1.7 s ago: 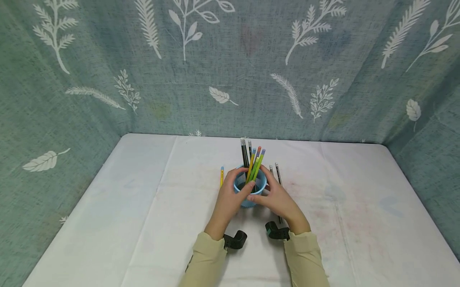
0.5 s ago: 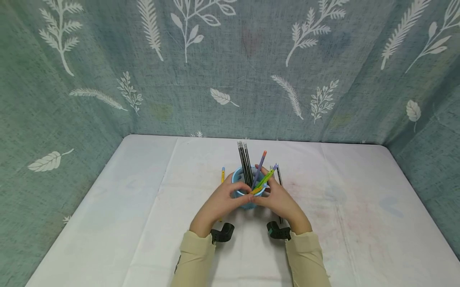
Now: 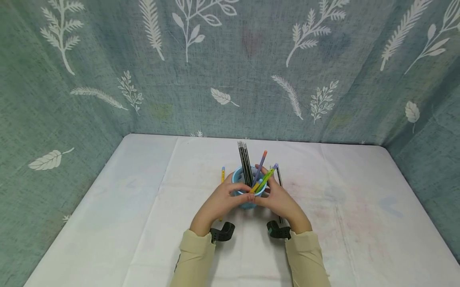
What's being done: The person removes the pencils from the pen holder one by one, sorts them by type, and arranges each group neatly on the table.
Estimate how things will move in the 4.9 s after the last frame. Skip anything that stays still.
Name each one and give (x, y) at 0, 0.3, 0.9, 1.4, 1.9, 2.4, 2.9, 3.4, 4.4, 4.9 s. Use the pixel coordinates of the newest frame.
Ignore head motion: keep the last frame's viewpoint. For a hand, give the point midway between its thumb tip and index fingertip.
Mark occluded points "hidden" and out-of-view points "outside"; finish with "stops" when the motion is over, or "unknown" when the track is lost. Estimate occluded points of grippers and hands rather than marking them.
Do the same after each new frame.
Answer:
yellow pencil with blue eraser: (254, 189) (255, 188) (243, 182) (225, 171) (208, 166) (213, 172) (214, 181) (215, 187) (215, 197) (215, 197)
left hand: (244, 195) (245, 194) (236, 185) (221, 170) (205, 164) (210, 168) (210, 175) (211, 179) (212, 186) (211, 185)

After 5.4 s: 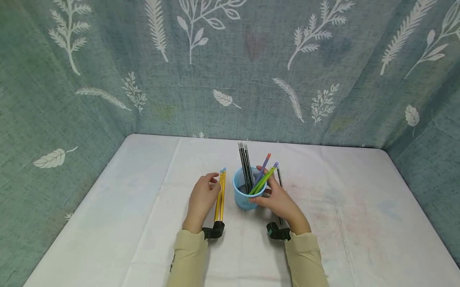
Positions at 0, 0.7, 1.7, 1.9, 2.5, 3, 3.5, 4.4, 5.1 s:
black striped pencil: (249, 168) (249, 168) (249, 168) (249, 168) (249, 168) (249, 168) (249, 168) (254, 172) (266, 171)
left hand: (211, 178) (234, 175) (241, 174) (240, 172) (234, 169) (237, 170) (242, 181) (248, 187) (248, 185)
right hand: (245, 181) (242, 186) (243, 188) (245, 190) (245, 184) (252, 168) (244, 169) (244, 179) (254, 171)

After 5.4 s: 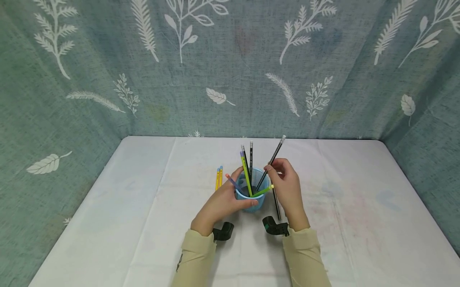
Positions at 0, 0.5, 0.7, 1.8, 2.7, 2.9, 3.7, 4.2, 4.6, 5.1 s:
black striped pencil: (270, 163) (289, 160) (301, 159) (290, 171) (284, 182) (285, 183) (287, 187) (284, 189) stops
right hand: (259, 164) (282, 158) (292, 158) (282, 169) (274, 175) (276, 176) (281, 179) (277, 180) (278, 178) (278, 173)

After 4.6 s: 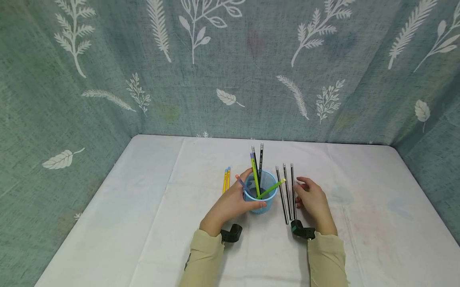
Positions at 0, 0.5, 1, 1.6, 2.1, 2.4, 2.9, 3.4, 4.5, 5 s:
right hand: (286, 181) (287, 175) (280, 169) (269, 171) (266, 179) (265, 179) (265, 180) (261, 179) stops

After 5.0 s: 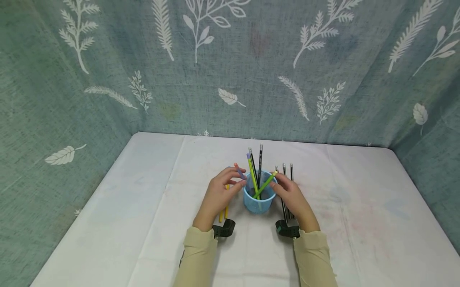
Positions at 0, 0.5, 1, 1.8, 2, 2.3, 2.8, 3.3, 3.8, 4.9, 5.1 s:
purple pencil with orange eraser: (244, 179) (244, 177) (241, 173) (223, 168) (219, 168) (215, 171) (217, 172) (220, 178) (218, 185) (220, 193) (222, 195)
left hand: (237, 181) (235, 175) (232, 171) (216, 160) (211, 160) (210, 162) (212, 164) (214, 170) (211, 176) (213, 182) (213, 183)

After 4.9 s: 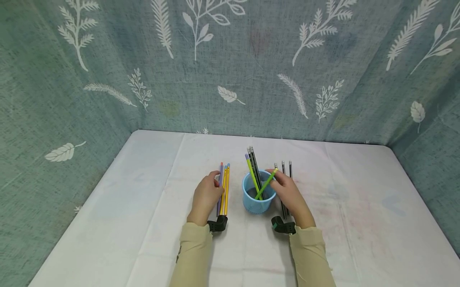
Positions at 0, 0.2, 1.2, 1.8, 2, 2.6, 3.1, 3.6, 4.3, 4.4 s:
purple pencil with orange eraser: (220, 189) (222, 190) (227, 183) stops
left hand: (212, 179) (212, 180) (215, 175) (221, 173) (226, 173) (238, 175) (244, 179) (247, 180) stops

